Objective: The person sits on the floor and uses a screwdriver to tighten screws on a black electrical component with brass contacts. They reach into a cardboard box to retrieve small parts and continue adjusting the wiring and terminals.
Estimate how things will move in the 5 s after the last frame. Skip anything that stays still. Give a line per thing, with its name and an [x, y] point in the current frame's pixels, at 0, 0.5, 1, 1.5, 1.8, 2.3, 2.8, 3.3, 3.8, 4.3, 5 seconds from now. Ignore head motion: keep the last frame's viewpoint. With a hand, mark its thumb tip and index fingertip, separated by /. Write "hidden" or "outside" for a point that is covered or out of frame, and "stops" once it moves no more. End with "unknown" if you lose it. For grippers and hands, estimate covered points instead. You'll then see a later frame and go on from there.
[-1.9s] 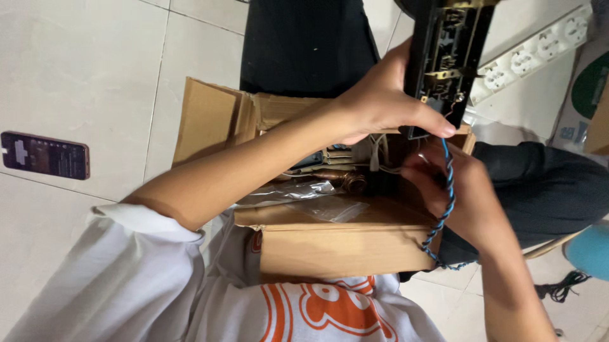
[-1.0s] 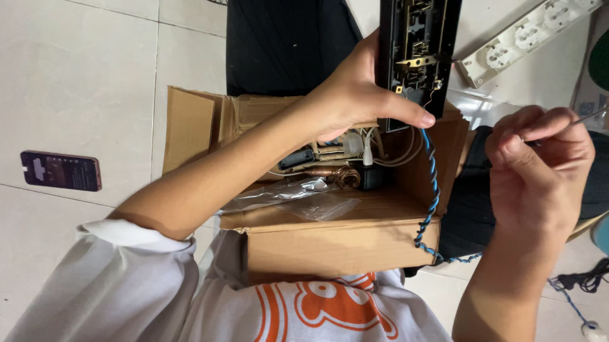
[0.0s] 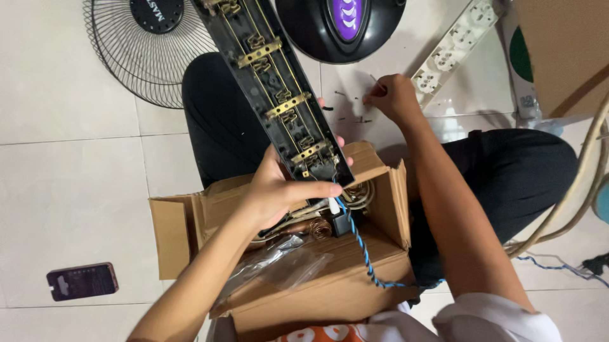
black power strip base with brass contacts: [274, 84] [329, 105] [316, 114] [324, 122] [320, 136] [322, 145] [316, 146] [312, 153] [321, 154] [318, 151] [337, 136]
black-handled screwdriver: [378, 88] [366, 125] [350, 176] [327, 251] [309, 245] [293, 251] [279, 257] [266, 262] [247, 286] [251, 291] [288, 245]
blue and black twisted cord: [366, 256] [378, 222] [374, 228] [396, 222] [384, 225] [392, 232] [383, 228] [376, 249] [382, 248] [381, 250] [388, 244]
silver foil pouch: [266, 261] [266, 261] [262, 265] [317, 225] [274, 231] [269, 208] [269, 208] [269, 208] [269, 208] [269, 208] [276, 193]
clear plastic zip bag: [303, 269] [292, 260] [279, 250] [287, 234] [266, 229] [288, 229] [282, 233] [282, 233] [282, 233] [282, 233] [266, 235]
left hand: [335, 196]/[321, 109] [347, 176]/[337, 110] [334, 172]/[327, 106] [341, 167]/[332, 111] [332, 171]/[331, 133] [332, 165]/[334, 149] [331, 165]/[328, 149] [332, 181]/[325, 151] [337, 178]/[328, 148] [331, 171]/[315, 134] [352, 166]/[352, 136]
right hand: [367, 101]/[376, 97] [328, 306]/[328, 296] [254, 313]/[263, 267] [320, 253]/[319, 246] [309, 247]/[300, 227] [341, 247]/[316, 226] [341, 231]/[331, 214] [286, 283]/[264, 243] [265, 289]/[246, 259] [266, 293]/[248, 268] [274, 243]/[267, 229]

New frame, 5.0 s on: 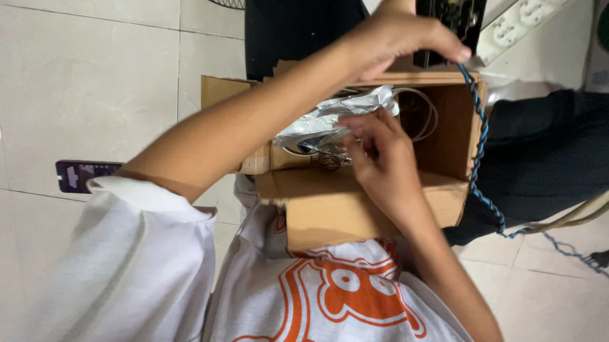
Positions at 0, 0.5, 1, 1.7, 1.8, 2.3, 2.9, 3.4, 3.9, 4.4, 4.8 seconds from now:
black power strip base with brass contacts: [451, 21] outside outside outside outside outside outside outside outside outside outside
black-handled screwdriver: [364, 144] [378, 131] [391, 118] hidden hidden hidden [471, 52] [405, 36] [444, 30] [486, 23] [438, 66]
blue and black twisted cord: [478, 157] [488, 133] [482, 131] [466, 162] [462, 161] [499, 135] [442, 143] [481, 210] [471, 216] [464, 140] [453, 126]
small open cardboard box: [357, 152] [357, 152] [357, 152] [357, 152] [357, 152] [357, 152] [387, 135] [362, 96] [389, 99] [348, 120] [338, 159]
silver foil pouch: [328, 116] [364, 108] [344, 135] [323, 155] stops
clear plastic zip bag: [328, 143] [352, 130] [345, 106] [319, 134] stops
left hand: [467, 54]/[462, 30] [462, 52]/outside [460, 52]/outside [439, 66]/[449, 4] [443, 65]/outside [451, 48]/outside [406, 58]/outside [378, 42]/outside [401, 47]/outside [427, 44]/outside [437, 48]/outside
right hand: [348, 140]/[343, 124] [403, 119]/[393, 104] [377, 117]/[389, 115] [353, 138]/[370, 140] [354, 140]/[371, 144] [495, 109]/[447, 138] [474, 47]/[444, 53] [412, 30]/[381, 41] [484, 19]/[469, 16] [502, 41]/[488, 28] [437, 90]/[432, 85]

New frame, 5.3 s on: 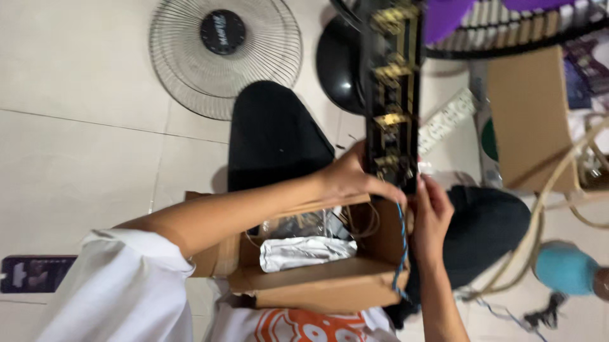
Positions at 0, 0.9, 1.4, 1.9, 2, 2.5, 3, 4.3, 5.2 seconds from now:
black power strip base with brass contacts: [393, 95] [369, 102] [371, 113] [368, 123] [368, 119] [353, 112] [358, 116] [337, 110] [349, 112]
black-handled screwdriver: [414, 187] [449, 238] [440, 204] [443, 193] [443, 192] [445, 190] [426, 200] [469, 227] [499, 229]
blue and black twisted cord: [402, 261] [407, 219] [423, 270] [405, 204] [406, 202] [436, 251] [407, 193] [411, 207] [423, 219]
left hand: [399, 200]/[413, 161] [401, 201]/[404, 128] [391, 197]/[405, 162] [371, 176]/[387, 161] [370, 175]/[387, 161] [377, 187]/[393, 171] [377, 190]/[389, 173] [379, 183]/[386, 150] [368, 181]/[387, 155]
right hand: [422, 185]/[418, 178] [410, 234]/[431, 249] [407, 207]/[426, 219] [409, 207]/[440, 212] [410, 207]/[441, 212] [411, 198]/[437, 209] [405, 206]/[428, 217] [424, 217]/[454, 236] [433, 229]/[475, 232]

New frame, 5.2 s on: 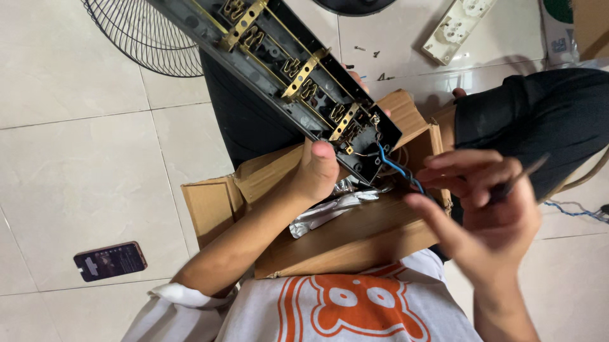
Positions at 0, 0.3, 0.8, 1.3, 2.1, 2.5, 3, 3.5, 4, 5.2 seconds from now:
black power strip base with brass contacts: [276, 57] [274, 60] [270, 56] [269, 58] [232, 85] [230, 87] [241, 81] [240, 82] [236, 84] [245, 76]
black-handled screwdriver: [509, 185] [434, 207] [420, 186] [454, 134] [446, 123] [450, 125] [416, 162] [409, 157] [406, 160] [404, 159]
blue and black twisted cord: [407, 178] [392, 171] [379, 159] [377, 152] [383, 144] [383, 146] [389, 162] [385, 162] [385, 167] [389, 170]
left hand: [321, 150]/[354, 96] [319, 153]/[347, 83] [318, 143]/[348, 98] [323, 151]/[350, 99] [350, 177]/[342, 87] [351, 192]/[342, 91] [334, 182]/[358, 105] [343, 193]/[364, 117] [331, 188]/[337, 94] [319, 178]/[335, 91]
right hand: [416, 195]/[472, 194] [395, 178]/[434, 208] [396, 165]/[416, 175] [390, 156]/[430, 153] [395, 148]/[427, 142] [393, 152]/[428, 142] [376, 161]/[392, 152] [369, 158]/[388, 149] [362, 166]/[382, 151] [360, 170]/[375, 155]

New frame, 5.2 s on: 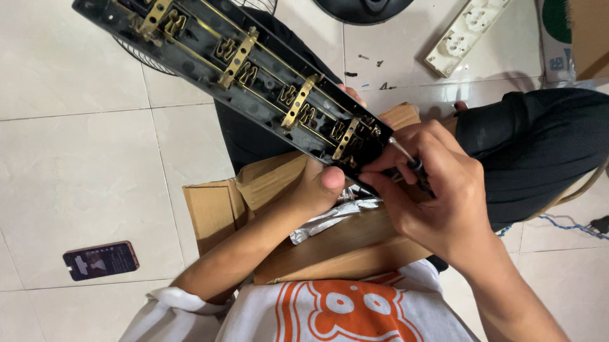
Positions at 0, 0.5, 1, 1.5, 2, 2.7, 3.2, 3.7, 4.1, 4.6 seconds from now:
black power strip base with brass contacts: [252, 74] [251, 76] [253, 73] [257, 72] [260, 73] [257, 74] [256, 71] [262, 50] [267, 52] [300, 45]
black-handled screwdriver: [414, 165] [414, 164] [399, 168] [404, 163] [403, 164] [411, 165] [410, 165] [476, 175] [463, 187] [444, 177]
blue and black twisted cord: [398, 177] [393, 175] [496, 232] [492, 235] [488, 238] [391, 178] [391, 175] [387, 186] [390, 191] [416, 251]
left hand: [324, 183]/[345, 91] [331, 183]/[345, 90] [330, 182]/[346, 91] [335, 182]/[364, 101] [336, 180]/[354, 96] [328, 183]/[349, 90] [328, 179]/[355, 94] [306, 167]/[348, 74] [313, 176]/[353, 76] [386, 181]/[369, 79]
right hand: [367, 175]/[384, 161] [363, 171]/[387, 159] [368, 175]/[387, 163] [366, 176]/[390, 167] [365, 174]/[385, 169] [376, 178]/[391, 173] [378, 171]/[380, 164] [402, 198]/[434, 190] [397, 200]/[439, 206] [389, 193]/[427, 193]

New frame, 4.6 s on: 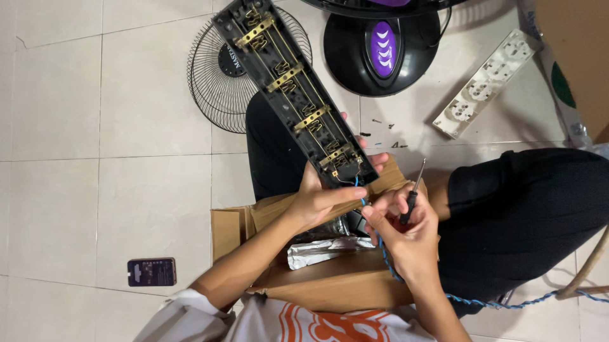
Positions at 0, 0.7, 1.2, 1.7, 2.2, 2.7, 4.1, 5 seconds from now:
black power strip base with brass contacts: [295, 95] [306, 86] [309, 86] [308, 87] [290, 79] [286, 76] [295, 87] [302, 86]
black-handled screwdriver: [412, 197] [410, 200] [408, 199] [402, 193] [417, 101] [389, 121] [363, 160] [333, 182]
blue and black twisted cord: [385, 256] [366, 199] [364, 199] [360, 196] [384, 231] [381, 211] [341, 227] [346, 240]
left hand: [355, 189]/[346, 119] [362, 185]/[352, 136] [362, 187]/[351, 138] [362, 181]/[355, 142] [357, 171]/[354, 136] [358, 165]/[355, 131] [334, 173]/[320, 129] [335, 174]/[315, 113]
right hand: [368, 209]/[399, 210] [367, 203]/[394, 210] [366, 204]/[393, 210] [367, 199]/[388, 205] [412, 107]/[412, 105] [395, 134]/[389, 124] [340, 146]/[338, 143] [327, 154]/[316, 149]

